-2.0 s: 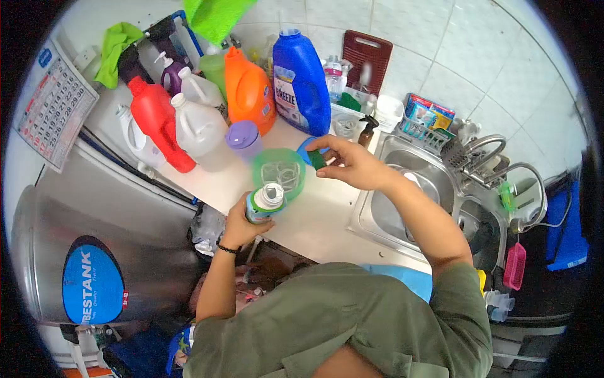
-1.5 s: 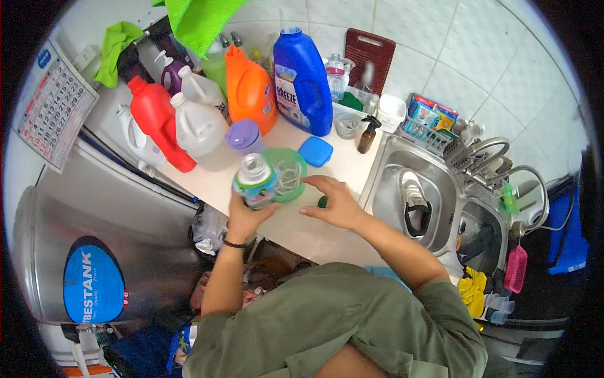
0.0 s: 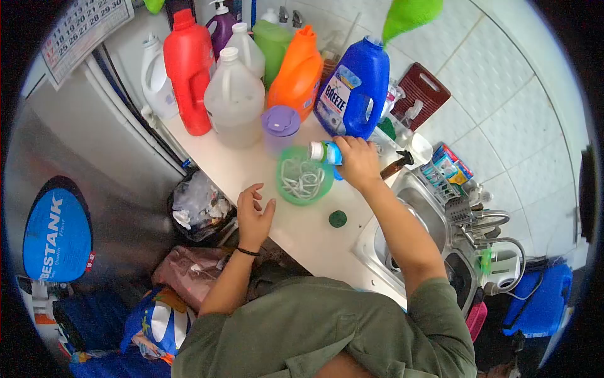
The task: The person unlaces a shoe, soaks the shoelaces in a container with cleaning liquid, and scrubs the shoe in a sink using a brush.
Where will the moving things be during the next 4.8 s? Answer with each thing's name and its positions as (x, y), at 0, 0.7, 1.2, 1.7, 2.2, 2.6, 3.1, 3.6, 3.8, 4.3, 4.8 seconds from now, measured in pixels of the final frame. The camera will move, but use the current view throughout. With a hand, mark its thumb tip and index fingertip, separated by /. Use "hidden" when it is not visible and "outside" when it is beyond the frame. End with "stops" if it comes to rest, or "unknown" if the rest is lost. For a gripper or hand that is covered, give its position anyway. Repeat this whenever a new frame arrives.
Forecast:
small bottle with green and blue label: (335, 153) (333, 149) (339, 150) (349, 171) (342, 165) (338, 167) (338, 167) (340, 167) (345, 164) stops
green plastic bowl: (305, 176) (305, 176) (304, 176) (297, 191) (301, 190) (310, 189) (311, 188) (315, 188) stops
white shoelaces: (303, 179) (303, 179) (303, 179) (296, 195) (299, 194) (308, 194) (313, 191) stops
left hand: (273, 202)/(261, 185) (271, 199)/(259, 183) (291, 186)/(270, 169) (274, 202)/(273, 175) (281, 200)/(271, 179) (292, 199)/(279, 180) (295, 196)/(283, 180) (298, 196)/(287, 178) (298, 194)/(287, 177) stops
right hand: (342, 160)/(337, 140) (341, 155)/(335, 137) (340, 163)/(344, 137) (326, 182)/(344, 163) (350, 168)/(345, 150) (346, 162)/(337, 152) (346, 163)/(339, 154) (349, 165)/(342, 155) (355, 161)/(347, 151) (354, 168)/(349, 150) (348, 177)/(351, 153)

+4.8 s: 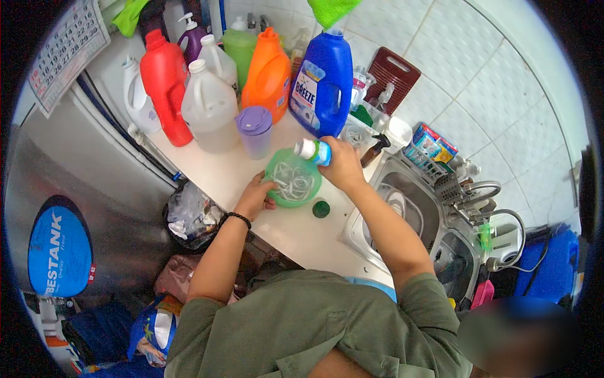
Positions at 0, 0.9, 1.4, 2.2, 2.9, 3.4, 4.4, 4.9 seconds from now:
small bottle with green and blue label: (320, 152) (303, 183) (326, 179) (304, 111) (299, 119) stops
dark green bottle cap: (321, 209) (324, 208) (366, 167) (303, 92) (300, 101) stops
green plastic bowl: (292, 178) (314, 180) (314, 180) (314, 180) (314, 180) (297, 182) stops
white shoelaces: (292, 181) (292, 181) (292, 181) (292, 181) (281, 189) (289, 184) (280, 187) (291, 175)
left hand: (276, 184)/(268, 172) (307, 210)/(288, 180) (319, 204)/(315, 171) (318, 133)/(298, 106) (302, 142)/(289, 117) (267, 182)/(261, 172) (268, 180)/(266, 176) (269, 179)/(268, 182)
right hand: (324, 166)/(322, 142) (322, 213)/(329, 190) (361, 180)/(356, 152) (340, 119)/(352, 107) (288, 190)/(280, 180) (288, 180)/(282, 165) (287, 197)/(276, 183) (301, 172)/(294, 154)

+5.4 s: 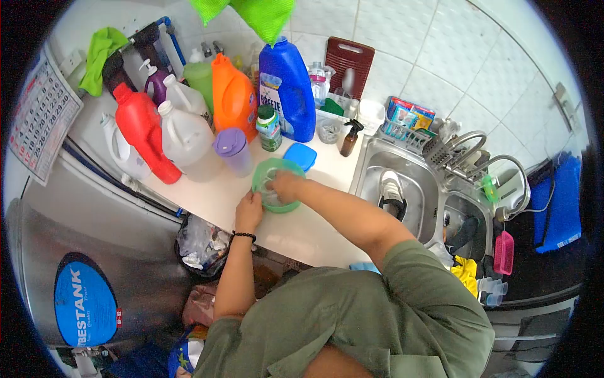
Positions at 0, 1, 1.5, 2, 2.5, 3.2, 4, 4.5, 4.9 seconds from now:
white shoelaces: (271, 189) (274, 196) (280, 187) (276, 194) (280, 184) (277, 195) (284, 187) stops
left hand: (258, 191)/(257, 196) (259, 190)/(258, 194) (258, 189)/(260, 193) (259, 188)/(260, 196) (259, 188)/(261, 197) (258, 186)/(259, 196) (366, 267)/(368, 256) (358, 260)/(361, 258) (364, 264)/(371, 254)
right hand: (282, 198)/(270, 188) (283, 194)/(271, 196) (284, 177)/(275, 170) (286, 193)/(275, 189) (281, 166)/(270, 160) (277, 197)/(274, 196) (422, 217)/(421, 216) (405, 209)/(405, 211) (403, 210)/(402, 212)

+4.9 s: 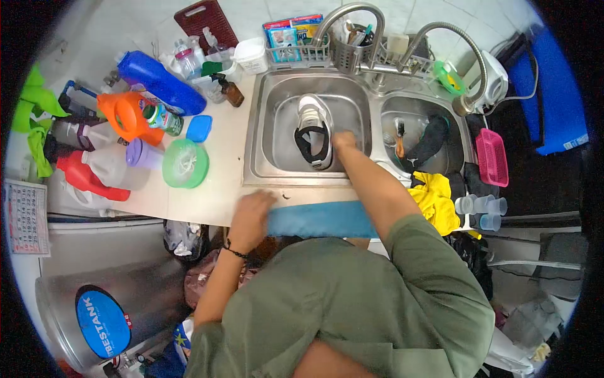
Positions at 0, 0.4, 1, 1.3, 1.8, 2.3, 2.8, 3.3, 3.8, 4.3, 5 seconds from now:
white and black sneaker: (313, 131) (313, 131) (315, 133) (316, 131) (318, 128) (302, 121) (304, 122) (299, 129) (304, 126) (308, 138) (293, 136)
wooden-handled brush with black bristles: (399, 140) (399, 140) (399, 140) (399, 140) (399, 140) (399, 140) (399, 140) (399, 140) (400, 136) (400, 132) (389, 95)
left hand: (267, 215)/(273, 201) (276, 208)/(282, 175) (312, 132)/(319, 118) (300, 127)/(305, 114) (306, 122)/(315, 110) (304, 101)/(286, 89) (302, 100)/(291, 80) (292, 104)/(284, 90) (303, 105)/(293, 88) (310, 122)/(301, 106) (284, 130)/(271, 104)
right hand: (337, 133)/(340, 135) (342, 125)/(340, 131) (317, 94)/(314, 99) (347, 120)/(339, 120) (317, 109)/(328, 116) (331, 97)/(331, 99) (320, 77)/(318, 77) (299, 79)/(291, 81) (391, 103)/(393, 103) (397, 136)/(402, 142) (379, 106)/(388, 105)

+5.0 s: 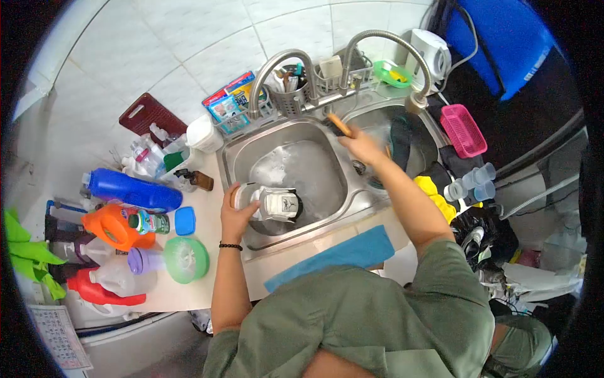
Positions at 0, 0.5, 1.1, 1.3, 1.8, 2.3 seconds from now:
white and black sneaker: (270, 203) (268, 206) (258, 207) (258, 207) (266, 206) (268, 205)
wooden-handled brush with black bristles: (342, 127) (282, 168) (231, 150) (254, 158) (293, 175) (293, 175)
small brown scrub brush: hidden (364, 170) hidden hidden hidden (359, 143)
left hand: (260, 203)/(239, 183) (262, 209)/(242, 188) (257, 216)/(235, 191) (255, 215)/(235, 191) (256, 214)/(236, 191) (262, 211)/(241, 188)
right hand: (337, 140)/(345, 132) (285, 171)/(295, 163) (244, 136)/(252, 151) (260, 152)/(270, 165) (348, 137)/(348, 130) (358, 149)/(365, 141)

